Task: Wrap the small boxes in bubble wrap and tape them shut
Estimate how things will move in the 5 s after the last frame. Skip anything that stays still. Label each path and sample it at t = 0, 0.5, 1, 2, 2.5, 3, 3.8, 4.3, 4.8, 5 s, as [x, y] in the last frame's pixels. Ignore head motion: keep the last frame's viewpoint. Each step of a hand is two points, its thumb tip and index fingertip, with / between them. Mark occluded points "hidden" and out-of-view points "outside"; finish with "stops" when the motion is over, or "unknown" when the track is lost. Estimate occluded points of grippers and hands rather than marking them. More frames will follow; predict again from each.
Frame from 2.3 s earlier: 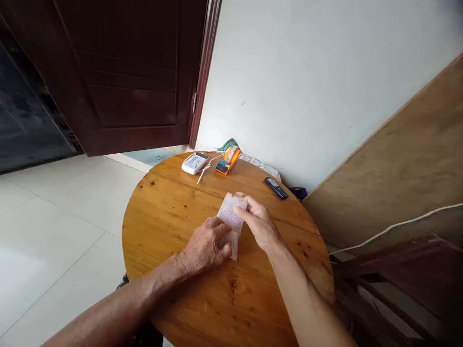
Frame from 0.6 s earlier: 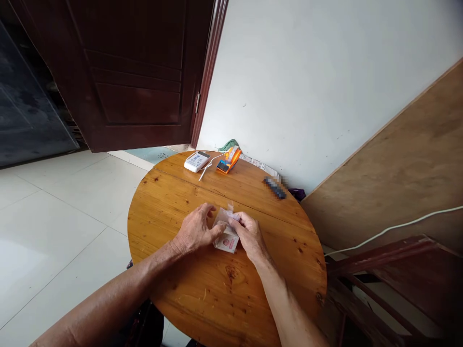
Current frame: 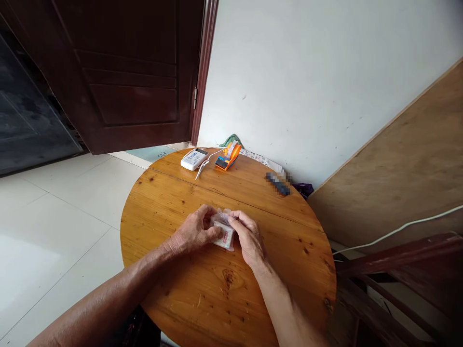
left hand: [219, 231]/[218, 217] [220, 228]/[218, 202] [224, 228]/[223, 203] [220, 236]/[225, 221] [226, 236]/[224, 220] [226, 233]/[224, 219] [227, 235]/[228, 225] [222, 237]/[227, 227] [212, 221]/[215, 213] [218, 225]/[218, 219]
right hand: [228, 215]/[228, 222] [230, 218]/[226, 212] [229, 212]/[229, 214] [231, 213]/[227, 216] [233, 219]/[226, 221] [229, 226]/[223, 226] [234, 226]/[231, 228] [234, 225]/[226, 221] [241, 221]/[233, 220] [235, 226]/[226, 227]

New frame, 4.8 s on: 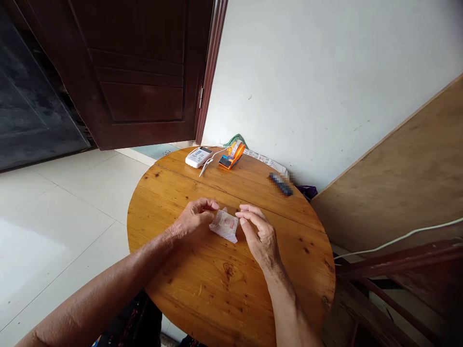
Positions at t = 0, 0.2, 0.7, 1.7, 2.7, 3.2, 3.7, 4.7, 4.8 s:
pink bubble wrap sheet: [224, 226] [225, 227] [226, 227] [225, 227] [232, 232] [232, 226] [227, 232] [227, 219] [226, 219]
small cream box with red logo: [226, 225] [226, 226] [226, 226] [225, 226] [223, 236] [225, 241] [225, 228] stops
left hand: [215, 216]/[218, 209] [221, 221]/[220, 215] [222, 221]/[220, 217] [217, 221]/[222, 213] [227, 242]/[232, 220] [229, 231]/[224, 231] [223, 222]/[227, 209] [200, 202]/[201, 193] [201, 200]/[202, 192]
right hand: [243, 218]/[235, 217] [237, 222]/[228, 223] [240, 223]/[232, 224] [234, 219]/[230, 223] [248, 216]/[254, 205] [253, 206]/[262, 195] [237, 220]/[239, 214] [255, 211]/[256, 203] [247, 214]/[246, 206]

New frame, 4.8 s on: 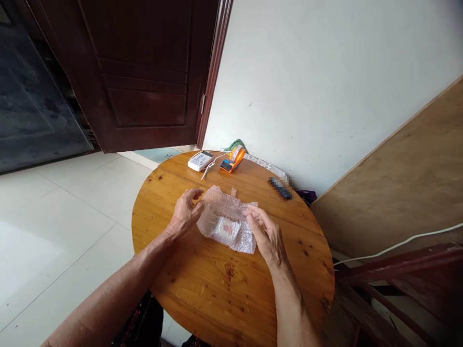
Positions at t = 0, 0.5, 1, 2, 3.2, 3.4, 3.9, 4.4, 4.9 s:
pink bubble wrap sheet: [227, 221] [228, 230] [226, 240] [226, 233] [227, 230] [228, 230] [217, 228] [223, 233] [223, 231]
small cream box with red logo: [227, 229] [227, 229] [226, 228] [280, 235] [280, 235] [281, 236] [226, 207] [250, 227] [233, 212]
left hand: [202, 202]/[203, 194] [215, 209]/[215, 219] [220, 254]/[223, 213] [229, 244]/[229, 216] [231, 264]/[231, 230] [233, 259]/[229, 230] [224, 249]/[229, 224] [229, 266]/[228, 226] [228, 253]/[228, 224]
right hand: [247, 216]/[246, 208] [219, 297]/[210, 292] [227, 236]/[226, 218] [234, 219]/[229, 208] [276, 237]/[284, 216] [279, 243]/[283, 226] [227, 217]/[227, 201] [246, 233]/[247, 220] [233, 212]/[230, 209]

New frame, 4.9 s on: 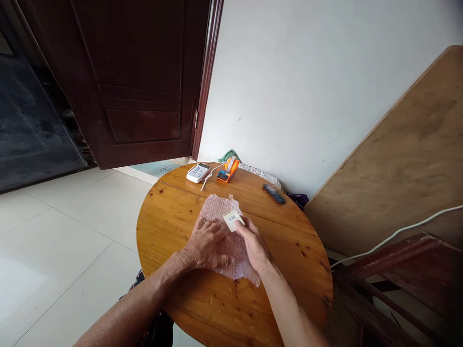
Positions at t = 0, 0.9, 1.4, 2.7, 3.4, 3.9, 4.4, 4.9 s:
pink bubble wrap sheet: [225, 240] [223, 241] [229, 243] [232, 226] [236, 230] [236, 231] [229, 221] [224, 220]
small cream box with red logo: [234, 221] [229, 232] [229, 232] [231, 233] [231, 233] [231, 233] hidden hidden
left hand: [232, 261]/[230, 232] [213, 251]/[215, 219] [209, 268]/[218, 246] [218, 221]/[220, 223] [228, 229]/[233, 222] [227, 230]/[235, 223] [218, 215]/[215, 207] [205, 225]/[203, 219]
right hand: [233, 220]/[230, 218] [231, 240]/[229, 223] [234, 242]/[234, 221] [245, 233]/[252, 241] [240, 244]/[232, 230] [254, 243]/[250, 228] [232, 241]/[224, 234] [231, 241]/[222, 233]

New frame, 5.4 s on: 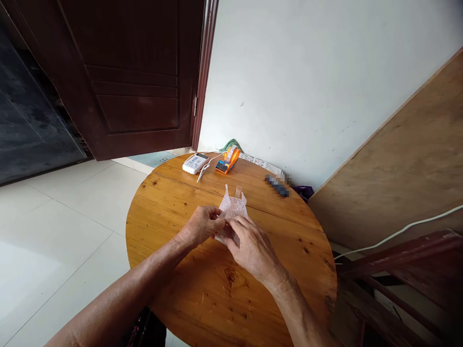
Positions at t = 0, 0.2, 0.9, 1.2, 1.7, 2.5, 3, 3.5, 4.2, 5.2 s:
pink bubble wrap sheet: [231, 214] [235, 219] [239, 226] [235, 224] [237, 226] [229, 221] [227, 221] [229, 222] [228, 221] [231, 224]
left hand: [225, 222]/[227, 223] [225, 233]/[226, 237] [222, 230]/[229, 230] [224, 235]/[230, 235] [228, 238]/[231, 237] [230, 238]/[234, 237] [224, 234]/[231, 217] [223, 238]/[234, 222] [225, 237]/[236, 230] [221, 234]/[225, 219]
right hand: [230, 234]/[223, 229] [240, 237]/[228, 228] [246, 233]/[257, 217] [246, 226]/[252, 212] [241, 229]/[245, 213] [234, 220]/[241, 212] [233, 240]/[230, 214] [240, 226]/[235, 208] [242, 212]/[242, 203] [232, 218]/[234, 219]

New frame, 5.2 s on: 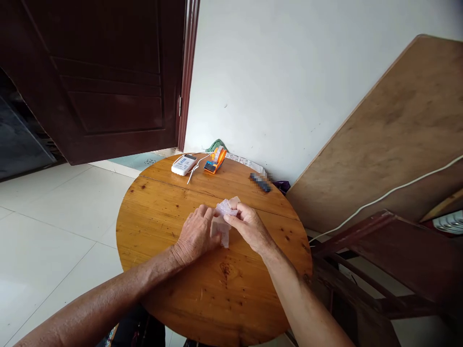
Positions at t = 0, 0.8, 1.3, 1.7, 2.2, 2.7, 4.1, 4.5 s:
pink bubble wrap sheet: [224, 222] [219, 237] [219, 236] [219, 224] [220, 223] [221, 223] [215, 227] [214, 223]
left hand: [215, 232]/[218, 217] [214, 235]/[211, 230] [211, 240]/[213, 229] [222, 218]/[219, 216] [221, 225]/[218, 202] [221, 224]/[218, 201] [213, 213]/[218, 215] [212, 211]/[215, 207]
right hand: [225, 216]/[226, 216] [227, 241]/[221, 244] [231, 242]/[218, 241] [222, 216]/[225, 219] [221, 212]/[220, 212] [224, 205]/[223, 212] [220, 218]/[212, 217] [220, 223]/[213, 219]

